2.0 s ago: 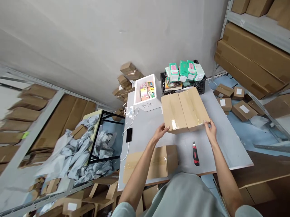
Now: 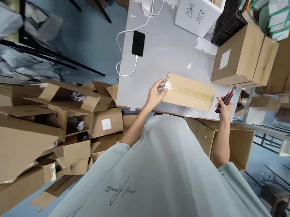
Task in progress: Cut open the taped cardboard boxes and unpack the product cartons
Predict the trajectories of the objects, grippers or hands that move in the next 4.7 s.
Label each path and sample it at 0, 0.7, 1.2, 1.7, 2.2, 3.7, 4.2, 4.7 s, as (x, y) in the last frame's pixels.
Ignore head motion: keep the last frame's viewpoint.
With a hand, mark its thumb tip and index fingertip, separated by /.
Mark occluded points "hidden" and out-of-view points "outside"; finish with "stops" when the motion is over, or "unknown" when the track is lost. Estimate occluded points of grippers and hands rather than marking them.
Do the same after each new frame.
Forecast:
long taped cardboard box: (189, 92) (187, 94) (187, 94) (187, 93) (187, 94) (179, 95) (181, 93) (194, 95)
red and black utility knife: (226, 99) (181, 96) (179, 96) (177, 95) (174, 94) (202, 101) (212, 99) (222, 90)
left hand: (168, 89)/(165, 79) (169, 99)/(169, 85) (168, 98)/(170, 86) (169, 98)/(170, 86) (170, 98)/(170, 87) (162, 96)/(155, 82) (156, 90)/(153, 86) (175, 88)/(174, 85)
right hand: (218, 98)/(221, 98) (180, 98)/(178, 92) (181, 98)/(177, 93) (182, 97)/(177, 93) (177, 97)/(175, 93) (200, 97)/(200, 101) (208, 96)/(209, 101) (218, 92)/(218, 92)

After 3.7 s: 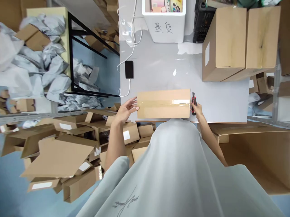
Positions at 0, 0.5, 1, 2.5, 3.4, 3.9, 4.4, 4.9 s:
long taped cardboard box: (164, 104) (163, 102) (175, 100) (164, 99) (166, 102) stops
red and black utility knife: (194, 104) (196, 102) (198, 90) (150, 107) (150, 112) (148, 113) (152, 116) (149, 116)
left hand: (140, 109)/(137, 98) (137, 105)/(138, 101) (157, 98)/(159, 95) (152, 94)/(153, 87) (152, 96)/(153, 90) (149, 94)/(151, 89) (152, 94)/(154, 89) (150, 94)/(153, 88)
right hand: (189, 101)/(191, 104) (190, 99)/(194, 104) (193, 94)/(198, 93) (147, 113)/(152, 102) (147, 116)/(151, 105) (142, 113)/(149, 105) (150, 123)/(154, 111) (149, 126)/(152, 112)

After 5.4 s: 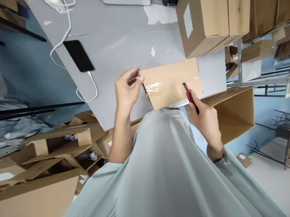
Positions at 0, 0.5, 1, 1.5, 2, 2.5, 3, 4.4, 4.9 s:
long taped cardboard box: (171, 83) (174, 80) (177, 77) (174, 78) (168, 81) (164, 81) (166, 81) (162, 86) (156, 83)
red and black utility knife: (190, 98) (206, 82) (202, 77) (201, 78) (200, 76) (201, 79) (203, 88) (194, 78) (192, 76)
left hand: (144, 77)/(140, 68) (198, 79)/(196, 72) (196, 78)/(190, 74) (196, 78)/(190, 74) (197, 81)/(196, 75) (198, 82)/(196, 71) (197, 81)/(196, 73) (147, 87)/(120, 74) unknown
right hand: (193, 105)/(191, 91) (210, 89)/(205, 77) (207, 85)/(200, 74) (205, 86)/(200, 73) (205, 90)/(201, 75) (202, 91)/(198, 71) (206, 104)/(202, 85) (192, 75)/(192, 80) (190, 76)/(190, 80)

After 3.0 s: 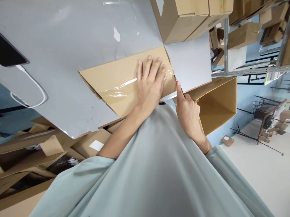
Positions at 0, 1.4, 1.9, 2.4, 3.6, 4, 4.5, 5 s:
long taped cardboard box: (129, 81) (127, 87) (123, 81) (148, 75) (132, 85) (135, 83) (144, 82) (142, 84)
red and black utility knife: (179, 86) (173, 72) (169, 70) (181, 66) (123, 91) (120, 93) (165, 79) (184, 72)
left hand: (169, 79)/(169, 68) (101, 91)/(48, 75) unknown
right hand: (183, 104)/(178, 83) (171, 68)/(171, 73) (166, 70)/(168, 74) (181, 74)/(181, 67) (135, 88)/(123, 86) (136, 95)/(120, 90) (178, 79)/(163, 77) (194, 70)/(183, 71)

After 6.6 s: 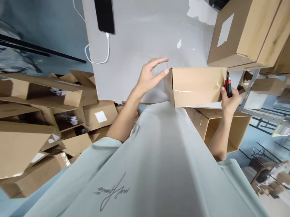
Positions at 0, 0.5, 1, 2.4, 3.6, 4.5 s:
red and black utility knife: hidden (181, 100) (177, 98) (179, 99) (178, 108) (176, 102)
left hand: (169, 74)/(167, 63) (178, 76)/(176, 67) (178, 77)/(178, 68) (177, 74)/(174, 64) (176, 75)/(172, 64) (175, 75)/(172, 65)

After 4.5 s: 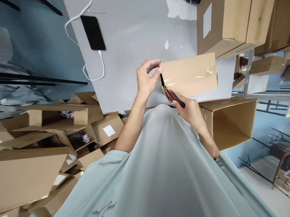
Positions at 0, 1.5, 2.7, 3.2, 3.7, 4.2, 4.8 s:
long taped cardboard box: (188, 77) (190, 75) (192, 75) (191, 69) (191, 70) (191, 70) (193, 73)
red and black utility knife: (173, 96) (217, 76) (217, 79) (217, 80) (217, 76) (215, 70) (215, 78)
left hand: (164, 70)/(160, 62) (210, 73)/(210, 71) (212, 73)/(211, 69) (212, 68)/(209, 66) (212, 69)/(210, 66) (213, 69)/(210, 66) (214, 71)/(210, 69)
right hand: (174, 102)/(170, 93) (219, 83)/(216, 73) (221, 91)/(215, 78) (224, 93)/(218, 79) (220, 91)/(217, 76) (217, 86)/(213, 72) (219, 90)/(216, 77)

